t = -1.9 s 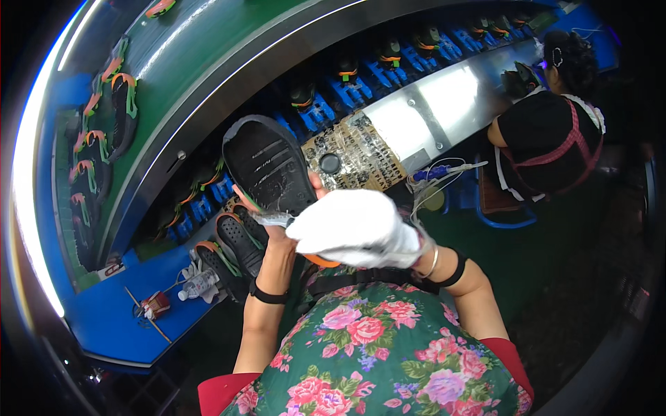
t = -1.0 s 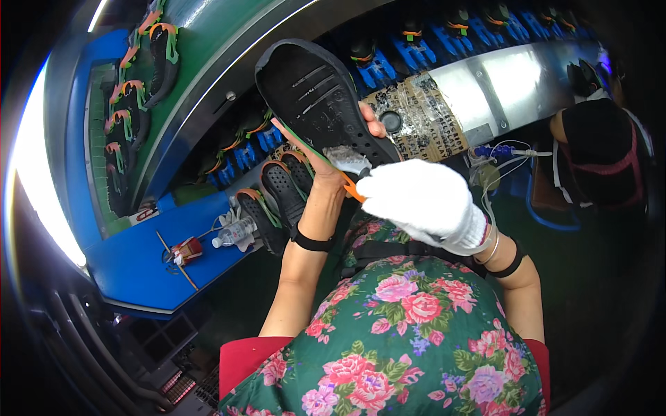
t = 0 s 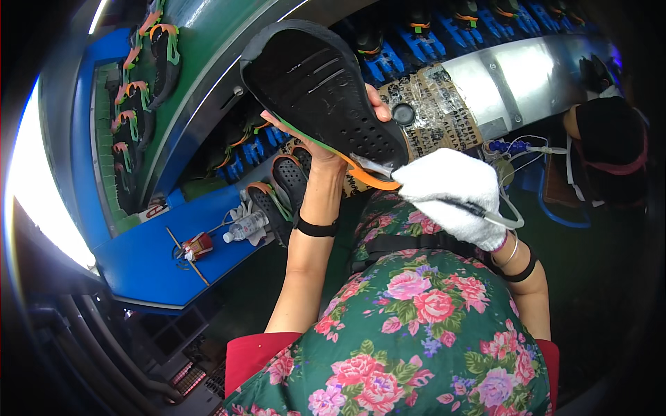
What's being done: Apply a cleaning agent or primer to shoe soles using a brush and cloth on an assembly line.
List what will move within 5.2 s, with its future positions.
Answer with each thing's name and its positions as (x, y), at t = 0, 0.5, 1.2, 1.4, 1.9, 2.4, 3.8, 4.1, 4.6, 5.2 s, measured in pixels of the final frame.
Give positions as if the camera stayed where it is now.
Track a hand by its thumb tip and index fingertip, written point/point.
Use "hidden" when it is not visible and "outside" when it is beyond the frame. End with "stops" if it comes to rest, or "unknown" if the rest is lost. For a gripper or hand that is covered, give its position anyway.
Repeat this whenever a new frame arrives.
tube-fed brush with black handle: (406, 182) (408, 186) (435, 177) (426, 178) (415, 201) (454, 151) (407, 117) (403, 125) (409, 147) (398, 173)
black sole with orange and green trim: (321, 100) (328, 93) (348, 91) (357, 87) (409, 109) (402, 130) (406, 125) (395, 121) (357, 104) (343, 90)
left hand: (253, 124)/(359, 84) (252, 119)/(357, 72) (271, 105)/(370, 67) (278, 92)/(380, 62) (351, 73)/(424, 89) (374, 95)/(419, 103) (367, 138)/(419, 130) (364, 133)/(410, 122) (324, 122)/(397, 93) (306, 102)/(385, 70)
right hand: (416, 195)/(411, 187) (419, 207)/(409, 196) (436, 190)/(434, 184) (431, 192)/(424, 185) (426, 219)/(413, 216) (449, 162)/(446, 153) (422, 161)/(395, 142) (419, 165)/(389, 146) (412, 170)/(399, 151) (407, 200)/(392, 189)

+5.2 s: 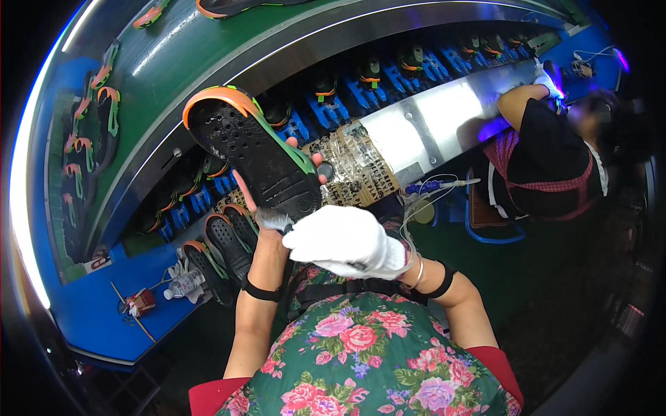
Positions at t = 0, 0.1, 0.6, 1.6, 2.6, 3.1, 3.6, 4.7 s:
tube-fed brush with black handle: (302, 230) (305, 229) (305, 232) (305, 248) (324, 236) (341, 206) (335, 214) (356, 207)
black sole with orange and green trim: (258, 158) (260, 153) (273, 143) (320, 143) (345, 161) (326, 152) (252, 174) hidden
left hand: (228, 169)/(293, 138) (228, 168)/(296, 137) (234, 157)/(301, 129) (259, 151)/(320, 140) (280, 157)/(321, 159) (286, 155)/(322, 144) (212, 199)/(271, 158) (297, 14)/outside
right hand: (313, 252)/(297, 244) (316, 244)/(304, 237) (316, 254)/(298, 250) (322, 271)/(306, 270) (340, 258)/(318, 261) (346, 216)/(338, 211) (344, 224)/(343, 220) (354, 214)/(348, 202)

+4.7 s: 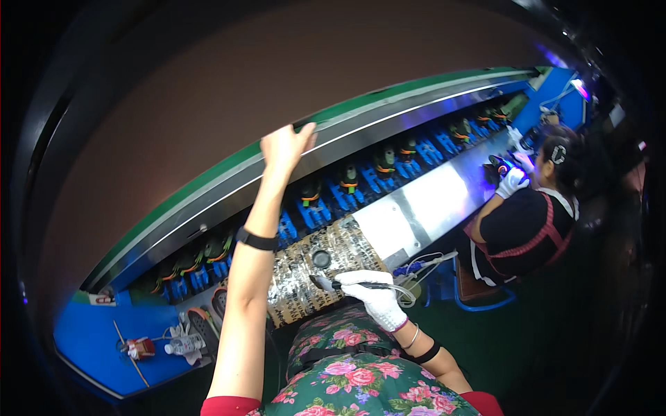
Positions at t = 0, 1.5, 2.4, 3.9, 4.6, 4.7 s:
tube-fed brush with black handle: (349, 285) (348, 275) (331, 276) (325, 292) (332, 304) (333, 304)
black sole with orange and green trim: hidden (323, 287) (329, 276) (300, 260) (291, 249) (290, 249)
left hand: (308, 128)/(298, 110) (275, 273)/(337, 266) (284, 267)/(332, 244) (259, 260)/(326, 259) (242, 252)/(312, 232) (241, 253)/(311, 232)
right hand: (347, 290)/(343, 281) (349, 282)/(344, 271) (338, 282)/(332, 279) (336, 314)/(324, 309) (342, 319)/(332, 314) (344, 317)/(335, 313)

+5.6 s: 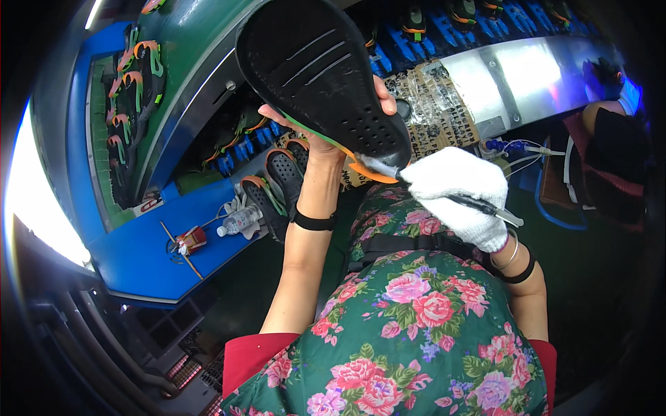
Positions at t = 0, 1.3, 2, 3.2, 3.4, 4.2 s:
tube-fed brush with black handle: (418, 184) (397, 201) (438, 139) (381, 115) (399, 118) (385, 143)
black sole with orange and green trim: (325, 88) (402, 121) (415, 125) (397, 129) (388, 126) (343, 89)
left hand: (253, 121)/(358, 63) (346, 81)/(426, 103) (390, 111)/(417, 110) (360, 137)/(402, 127) (354, 134)/(392, 121) (309, 112)/(390, 76)
right hand: (419, 198)/(417, 192) (412, 225)/(391, 221) (444, 145)/(436, 135) (400, 150)/(368, 137) (407, 146)/(386, 133) (396, 181)/(376, 164)

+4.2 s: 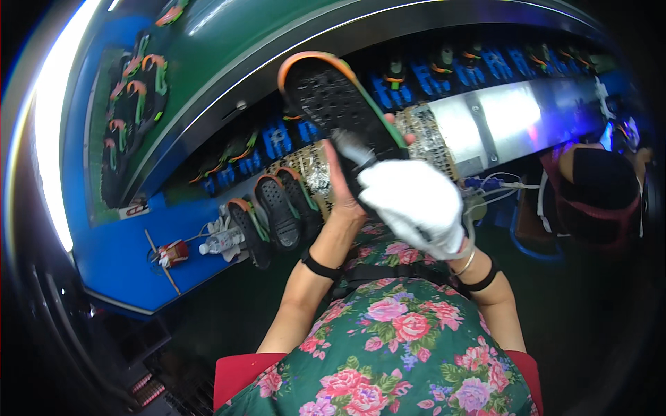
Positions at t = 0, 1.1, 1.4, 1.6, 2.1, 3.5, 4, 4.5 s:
tube-fed brush with black handle: (379, 175) (379, 218) (377, 210) (389, 209) (380, 211) (418, 177) (418, 176) (454, 176)
black sole with orange and green trim: (343, 125) (356, 110) (370, 112) (388, 125) (395, 119) (339, 179) (330, 184) (335, 187)
left hand: (311, 142)/(385, 117) (302, 111)/(380, 88) (323, 114)/(393, 101) (331, 120)/(390, 116) (341, 128)/(380, 121) (328, 183)/(339, 174) (320, 192)/(322, 185) (373, 92)/(368, 65)
right hand: (386, 208)/(371, 192) (387, 233)/(378, 225) (389, 233)/(370, 226) (393, 230)/(387, 223) (396, 234)/(378, 231) (417, 179)/(415, 167) (420, 180)/(417, 169) (456, 180)/(454, 166)

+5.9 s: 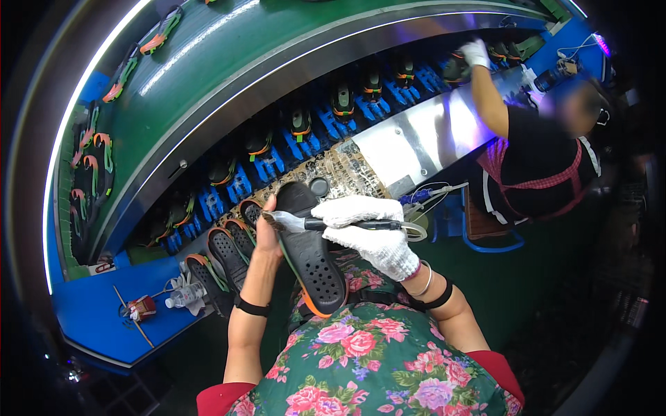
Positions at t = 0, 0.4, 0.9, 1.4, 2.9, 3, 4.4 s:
tube-fed brush with black handle: (328, 224) (337, 222) (313, 206) (334, 198) (309, 248) (308, 251) (321, 252)
black sole with orange and green trim: (308, 250) (315, 235) (329, 220) (324, 211) (275, 194) (273, 194) (257, 179)
left hand: (267, 197)/(295, 195) (269, 218)/(332, 216) (279, 208)/(338, 193) (272, 202)/(328, 183) (225, 203)/(294, 180) (222, 205)/(293, 179) (194, 198)/(275, 160)
right hand: (331, 236)/(330, 225) (339, 228)/(332, 213) (329, 231)/(310, 220) (341, 213)/(332, 206) (323, 269)/(306, 267) (324, 269)/(308, 265) (325, 260)/(320, 257)

